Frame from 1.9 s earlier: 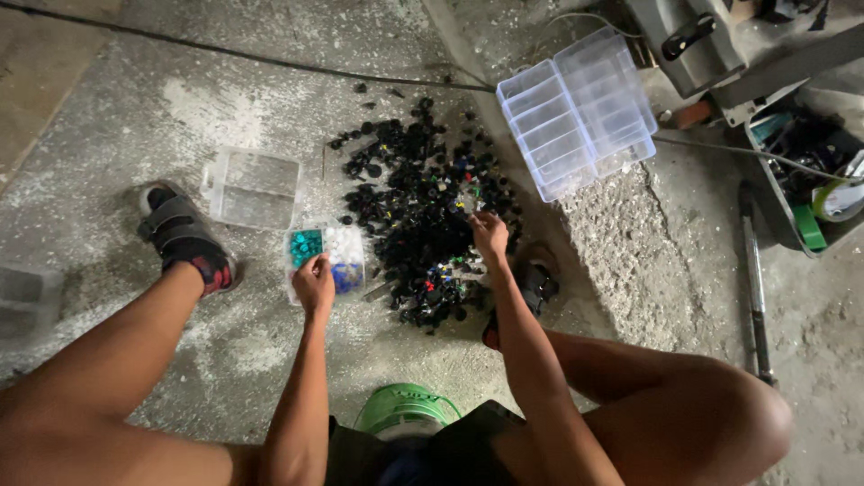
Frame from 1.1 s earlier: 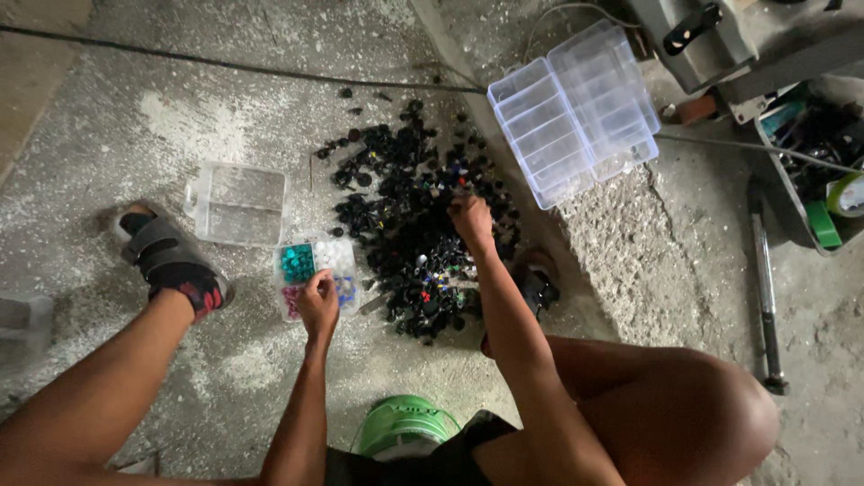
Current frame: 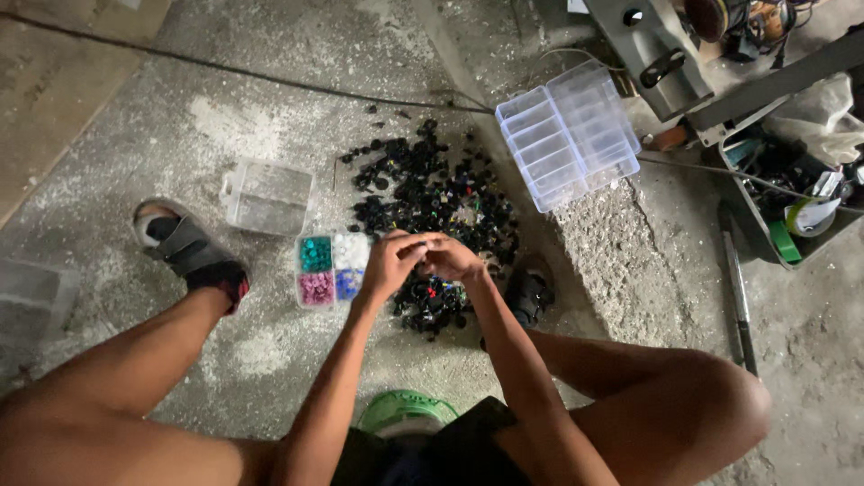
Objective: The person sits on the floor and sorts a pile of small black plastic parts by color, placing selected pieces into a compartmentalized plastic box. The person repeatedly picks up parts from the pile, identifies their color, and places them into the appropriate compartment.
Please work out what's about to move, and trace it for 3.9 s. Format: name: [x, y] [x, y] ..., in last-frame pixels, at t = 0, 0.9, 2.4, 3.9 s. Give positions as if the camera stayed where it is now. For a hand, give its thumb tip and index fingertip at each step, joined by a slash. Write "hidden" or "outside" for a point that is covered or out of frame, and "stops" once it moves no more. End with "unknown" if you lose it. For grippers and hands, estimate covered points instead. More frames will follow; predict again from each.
left hand: [424, 248]/[426, 234] [354, 263]/[350, 261] [347, 263]/[344, 258] [356, 255]/[353, 250]
right hand: [425, 238]/[411, 239] [461, 222]/[462, 221] [462, 224]/[463, 219] [469, 208]/[465, 207]

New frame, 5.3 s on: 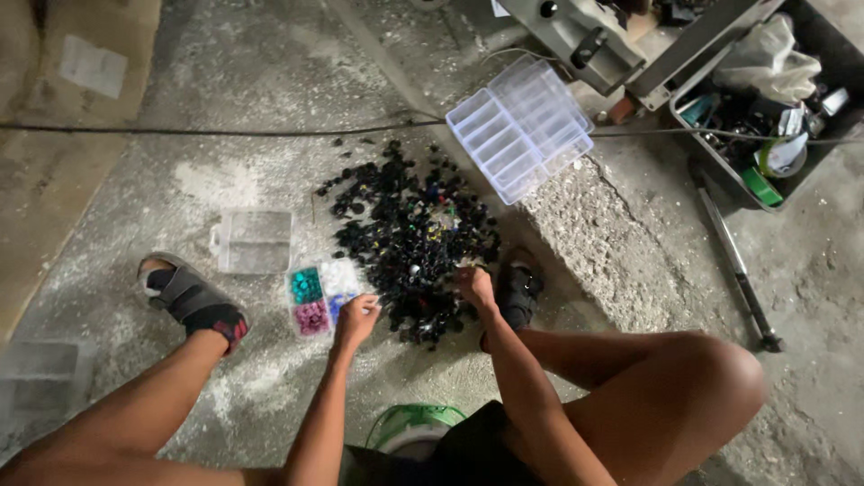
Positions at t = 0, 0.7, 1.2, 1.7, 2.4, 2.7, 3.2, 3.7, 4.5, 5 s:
left hand: [383, 302]/[379, 292] [373, 327]/[374, 323] [405, 289]/[404, 285] [387, 267]/[391, 276] [379, 297]/[378, 297] [380, 294]/[378, 295] [352, 260]/[362, 260] [342, 268]/[349, 268] [309, 270]/[306, 265] [362, 248]/[358, 237]
right hand: [448, 267]/[455, 268] [454, 209]/[452, 203] [434, 225]/[443, 222] [383, 275]/[377, 266] [460, 203]/[467, 199] [465, 199]/[464, 199] [387, 255]/[382, 253] [376, 269]/[373, 256] [459, 272]/[450, 263] [447, 282]/[448, 279]

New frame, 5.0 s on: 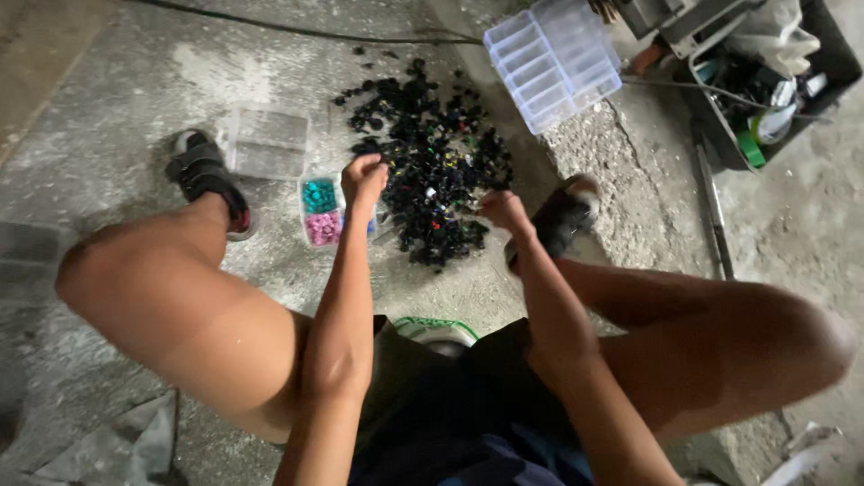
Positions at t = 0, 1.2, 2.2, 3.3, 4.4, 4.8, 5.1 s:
small blue plastic clip: hidden hidden [419, 213] hidden [400, 215] [407, 212] [415, 208]
left hand: [391, 154]/[386, 145] [403, 209]/[405, 205] [424, 211]/[422, 204] [416, 214]/[418, 213] [388, 194]/[408, 202] [396, 188]/[415, 195] [406, 183]/[424, 191]
right hand: [466, 203]/[465, 201] [445, 202]/[448, 205] [436, 202]/[430, 204] [446, 218]/[445, 216] [425, 202]/[437, 209] [440, 193]/[435, 197] [445, 185]/[439, 191]

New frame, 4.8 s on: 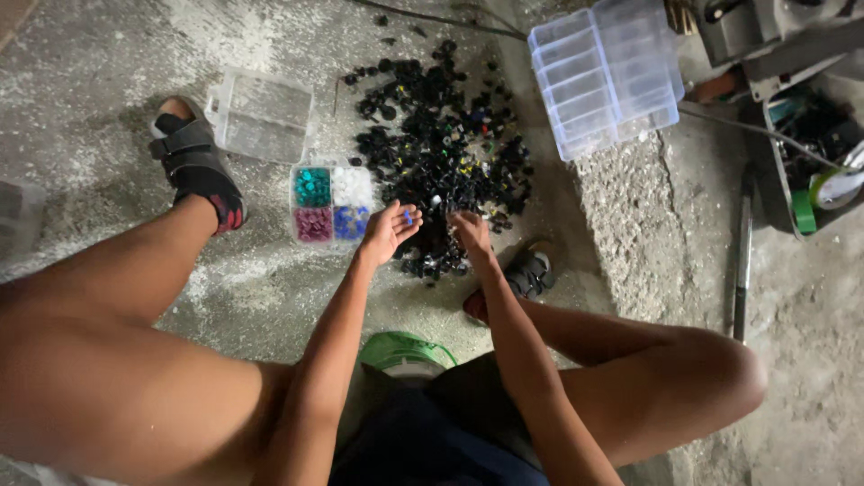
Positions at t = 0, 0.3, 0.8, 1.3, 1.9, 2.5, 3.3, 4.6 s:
left hand: [399, 191]/[420, 200] [411, 190]/[430, 199] [414, 189]/[430, 199] [415, 191]/[430, 199] [389, 174]/[405, 180] [346, 191]/[356, 191] [377, 214]/[380, 210] [388, 221]/[389, 218]
right hand: [447, 205]/[441, 207] [454, 198]/[446, 205] [452, 201]/[456, 201] [448, 196]/[442, 200] [416, 196]/[411, 191] [456, 225]/[458, 222] [484, 212]/[490, 207] [503, 198]/[508, 202]

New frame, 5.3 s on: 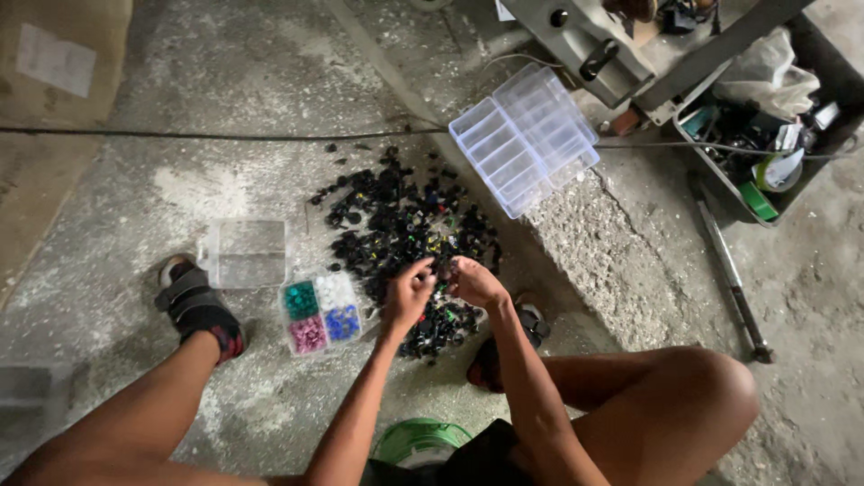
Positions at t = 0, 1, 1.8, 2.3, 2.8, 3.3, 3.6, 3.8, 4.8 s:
small white plastic clip: [432, 278] [405, 288] [394, 291] [389, 295] hidden hidden hidden hidden hidden
left hand: [433, 277]/[432, 260] [407, 285]/[403, 284] [396, 287]/[394, 284] [392, 288]/[391, 283] [391, 281]/[393, 275] [356, 276]/[367, 272] [339, 293]/[340, 300] [340, 309]/[341, 313] [325, 318]/[334, 311]
right hand: [454, 251]/[443, 260] [453, 237]/[459, 241] [454, 245]/[456, 242] [451, 244]/[446, 241] [432, 242]/[425, 241] [375, 270]/[372, 265] [432, 211]/[431, 208] [436, 200]/[435, 200] [433, 192]/[431, 197]

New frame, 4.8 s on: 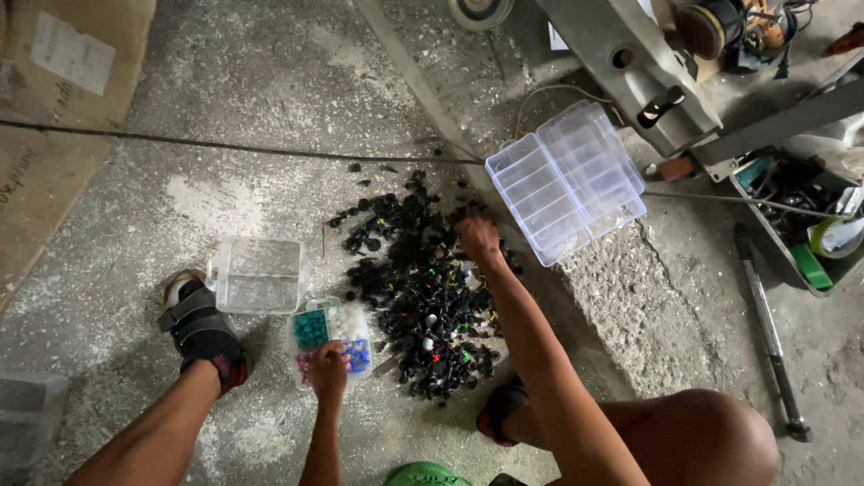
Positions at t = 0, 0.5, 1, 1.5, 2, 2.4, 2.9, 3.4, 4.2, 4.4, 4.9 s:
small blue plastic clip: hidden hidden [442, 279] [419, 290] [396, 300] [409, 280] [415, 278] [421, 276] hidden hidden hidden
left hand: [333, 343]/[343, 335] [356, 323]/[359, 316] [418, 261]/[437, 255] [394, 282]/[407, 280] [381, 278]/[399, 269] [402, 254]/[417, 249] [414, 256]/[421, 245] [420, 255]/[434, 251] [439, 230]/[435, 234] [446, 229]/[440, 225] [432, 236]/[425, 238]
right hand: [459, 221]/[455, 224] [454, 241]/[457, 238] [451, 275]/[446, 276] [469, 247]/[467, 245] [447, 240]/[450, 240] [451, 243]/[451, 241] [438, 252]/[446, 248] [445, 252]/[441, 256] [491, 262]/[482, 261] [491, 264]/[484, 262] [477, 233]/[476, 234]

